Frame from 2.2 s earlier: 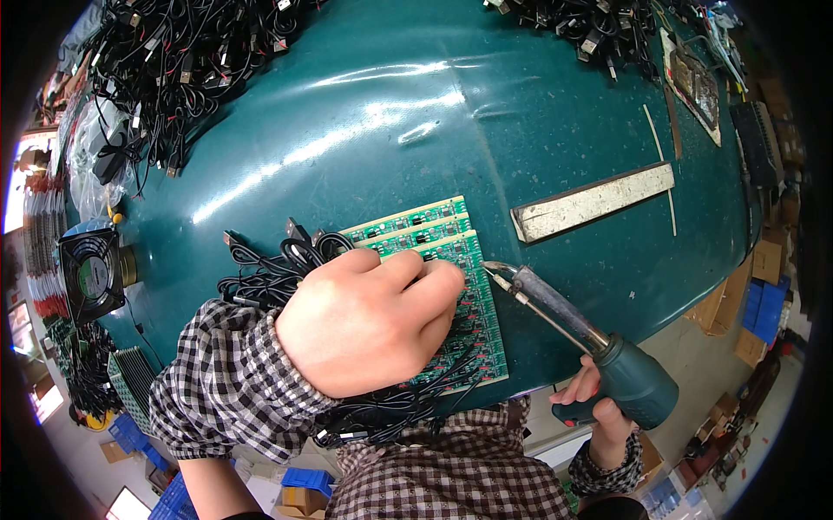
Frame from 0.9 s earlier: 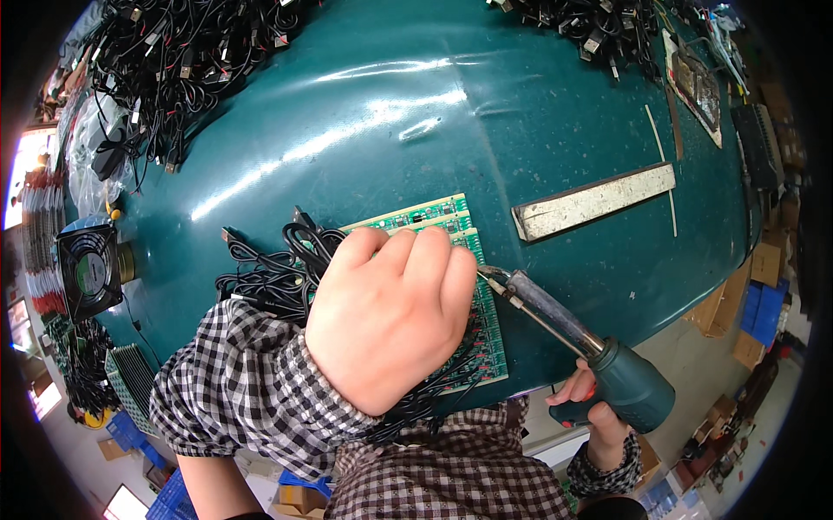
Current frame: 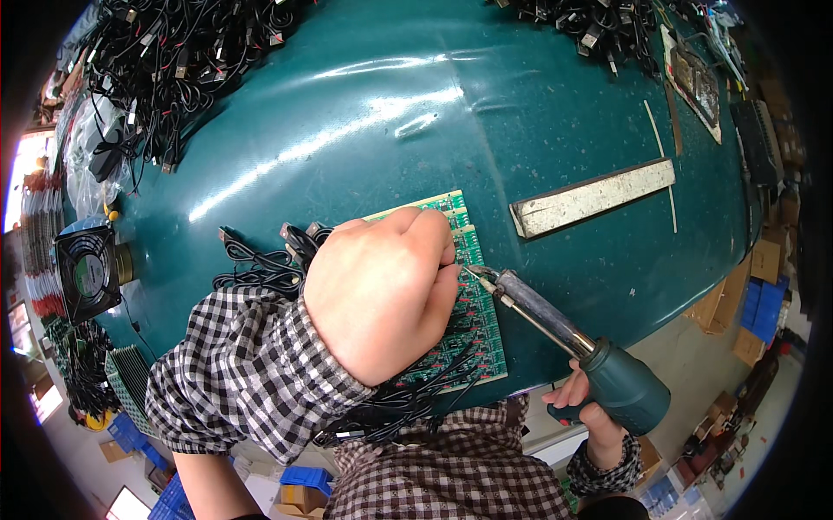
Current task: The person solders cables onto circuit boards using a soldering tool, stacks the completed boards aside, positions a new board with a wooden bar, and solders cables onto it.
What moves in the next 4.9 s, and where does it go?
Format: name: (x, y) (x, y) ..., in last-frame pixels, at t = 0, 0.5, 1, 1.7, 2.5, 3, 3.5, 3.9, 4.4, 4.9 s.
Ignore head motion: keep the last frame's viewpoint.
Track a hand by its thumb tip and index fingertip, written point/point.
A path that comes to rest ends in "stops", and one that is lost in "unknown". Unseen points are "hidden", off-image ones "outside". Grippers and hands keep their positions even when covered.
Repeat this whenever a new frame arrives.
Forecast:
teal soldering gun: (597, 359) (596, 359) (605, 355) (667, 271) (658, 264) (664, 272) (665, 273) (666, 266) (667, 265) (621, 242)
bundled black USB cable: hidden hidden hidden hidden hidden (261, 45) (265, 28) (279, 157) (302, 133) (418, 337)
bundled black USB cable: (305, 247) (305, 247) (304, 247) (305, 250) (331, 257) (331, 257) (331, 257) (331, 257) hidden hidden
left hand: (439, 269)/(429, 263) (440, 271)/(430, 265) (440, 269)/(430, 263) (443, 273)/(433, 267) (258, 89)/(244, 75) (273, 63)/(263, 40) (263, 43)/(246, 14) (259, 174)/(269, 153) (325, 127)/(311, 119) (456, 327)/(449, 320)
right hand: (570, 411)/(578, 356) (570, 409)/(577, 355) (590, 409)/(576, 348) (678, 302)/(636, 265) (671, 288)/(636, 261) (674, 290)/(641, 266) (674, 296)/(640, 267) (677, 292)/(639, 260) (677, 297)/(639, 263) (510, 324)/(546, 278)

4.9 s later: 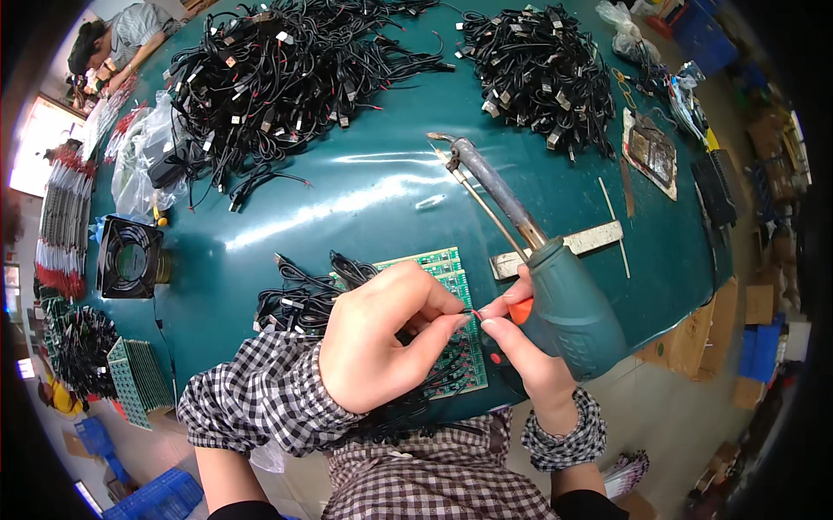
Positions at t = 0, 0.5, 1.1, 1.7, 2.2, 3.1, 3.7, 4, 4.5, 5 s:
teal soldering gun: (552, 266) (540, 261) (541, 253) (543, 272) (541, 285) (593, 277) (595, 323) (590, 335) (575, 349) (571, 355)
bundled black USB cable: (427, 325) (434, 326) (434, 329) (435, 329) (437, 334) (409, 286) (357, 259) stops
left hand: (451, 321)/(447, 313) (443, 329)/(448, 320) (455, 331)/(452, 317) (450, 322)/(444, 308) (456, 337)/(451, 320) (416, 282)/(417, 275) (434, 283)/(431, 277) stops
right hand: (485, 321)/(505, 289) (486, 318)/(505, 272) (482, 312)/(506, 264) (468, 325)/(500, 276) (469, 328)/(491, 292) (557, 324)/(566, 276) (587, 357)/(570, 323) (582, 371)/(565, 336) (555, 393)/(560, 357) (551, 396)/(561, 355)

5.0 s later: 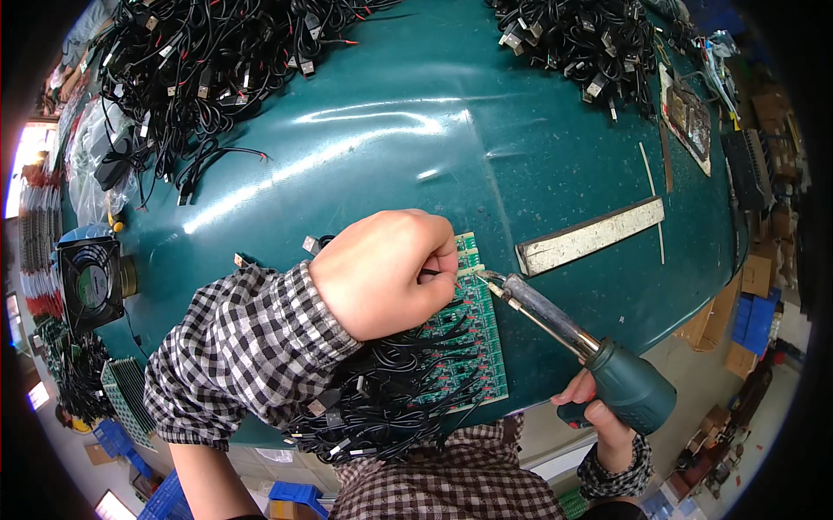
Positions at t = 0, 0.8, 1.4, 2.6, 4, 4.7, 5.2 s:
teal soldering gun: (601, 359) (598, 360) (590, 361) (598, 358) (613, 354) (615, 354) (629, 341)
left hand: (439, 279)/(435, 270) (439, 279)/(435, 270) (437, 279)/(433, 269) (436, 279)/(432, 271) (450, 290)/(440, 282) (445, 293)/(457, 284) (441, 306)/(453, 282)
right hand: (577, 409)/(588, 355) (569, 411)/(584, 354) (557, 415)/(576, 361) (569, 413)/(578, 365) (600, 401)/(583, 345) (603, 399)/(585, 345) (619, 388)/(600, 335)

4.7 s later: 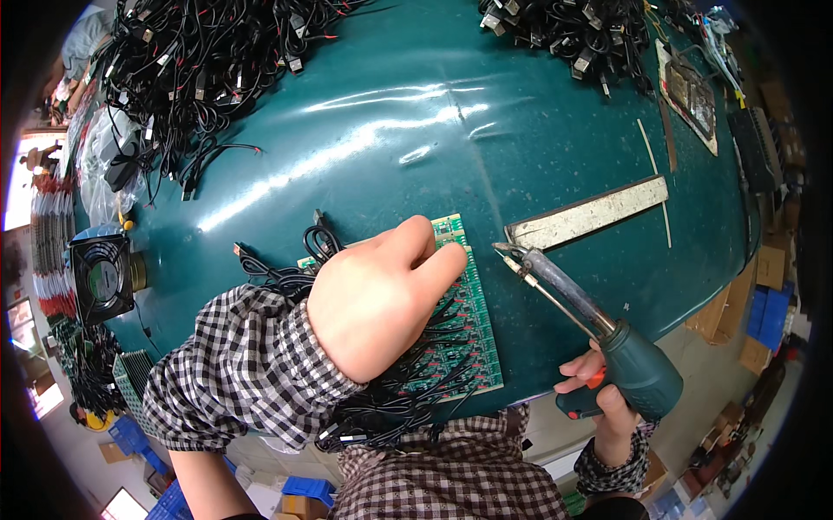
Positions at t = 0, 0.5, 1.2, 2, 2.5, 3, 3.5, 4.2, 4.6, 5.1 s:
teal soldering gun: (618, 342) (633, 329) (642, 321) (641, 324) (643, 325) (643, 324) (643, 324) (637, 331) (618, 354) (601, 366)
right hand: (604, 390)/(587, 333) (621, 380)/(603, 323) (634, 367)/(614, 315) (631, 372)/(611, 318) (632, 371)/(611, 318) (633, 372)/(612, 318) (632, 372)/(611, 317) (627, 379)/(607, 323) (604, 404)/(588, 347) (574, 420)/(579, 372)

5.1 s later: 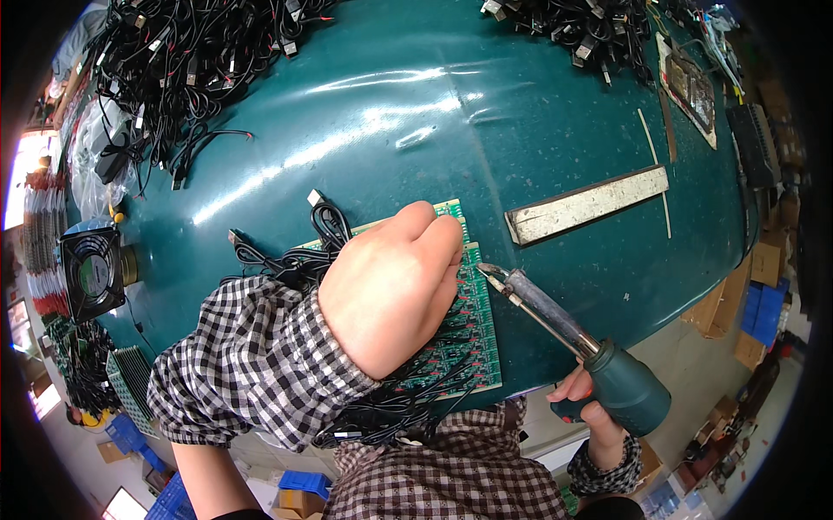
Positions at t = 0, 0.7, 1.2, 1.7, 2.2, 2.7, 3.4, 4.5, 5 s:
teal soldering gun: (601, 359) (588, 361) (586, 361) (595, 361) (636, 345) (707, 315) (724, 193) (721, 210) (721, 210)
green circuit board panel with attached black cables: (416, 347) (416, 347) (416, 347) (416, 347) (416, 347) (416, 347) (416, 347) (347, 365) (307, 351)
right hand: (575, 413)/(579, 364) (549, 410)/(567, 366) (552, 409)/(562, 371) (556, 409)/(572, 365) (628, 393)/(602, 336) (708, 332)/(686, 302) (740, 181)/(715, 174) (481, 379)/(489, 359) (425, 382)/(426, 318)

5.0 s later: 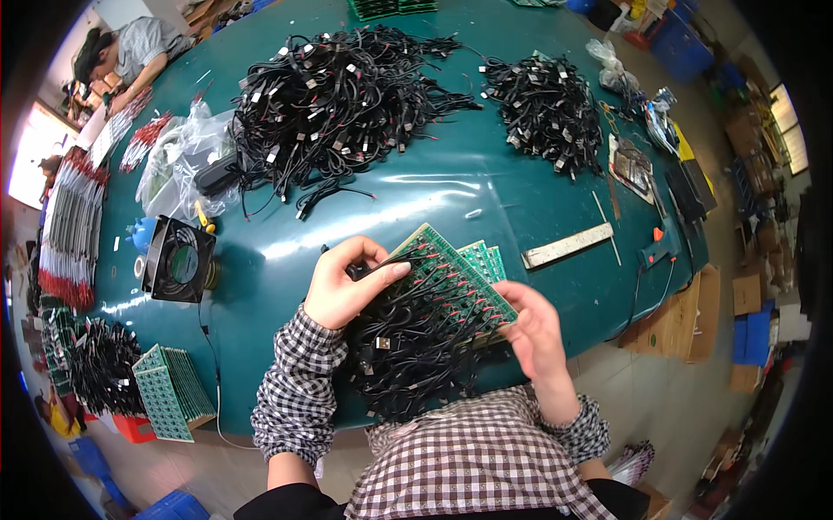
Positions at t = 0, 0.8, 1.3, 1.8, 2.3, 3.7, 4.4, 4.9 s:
green circuit board panel with attached black cables: (423, 318) (392, 322) (389, 295) (472, 250) (561, 198) (458, 186) (487, 169) (533, 135)
stack of circuit boards with black cables: (544, 112) (544, 112) (544, 112) (544, 112) (544, 112) (538, 111) (545, 107) (586, 100)
left hand: (402, 273)/(384, 267) (341, 358)/(335, 316) (341, 326)/(330, 306) (415, 321)/(408, 252) (542, 281)/(521, 200) (413, 243)/(412, 225) (449, 231)/(422, 176) (511, 202)/(484, 136)
right hand: (498, 319)/(492, 293) (440, 323)/(470, 346) (438, 378)/(428, 302) (513, 322)/(523, 256) (590, 263)/(595, 216) (512, 89)/(538, 69) (548, 92)/(569, 71) (538, 237)/(553, 164)

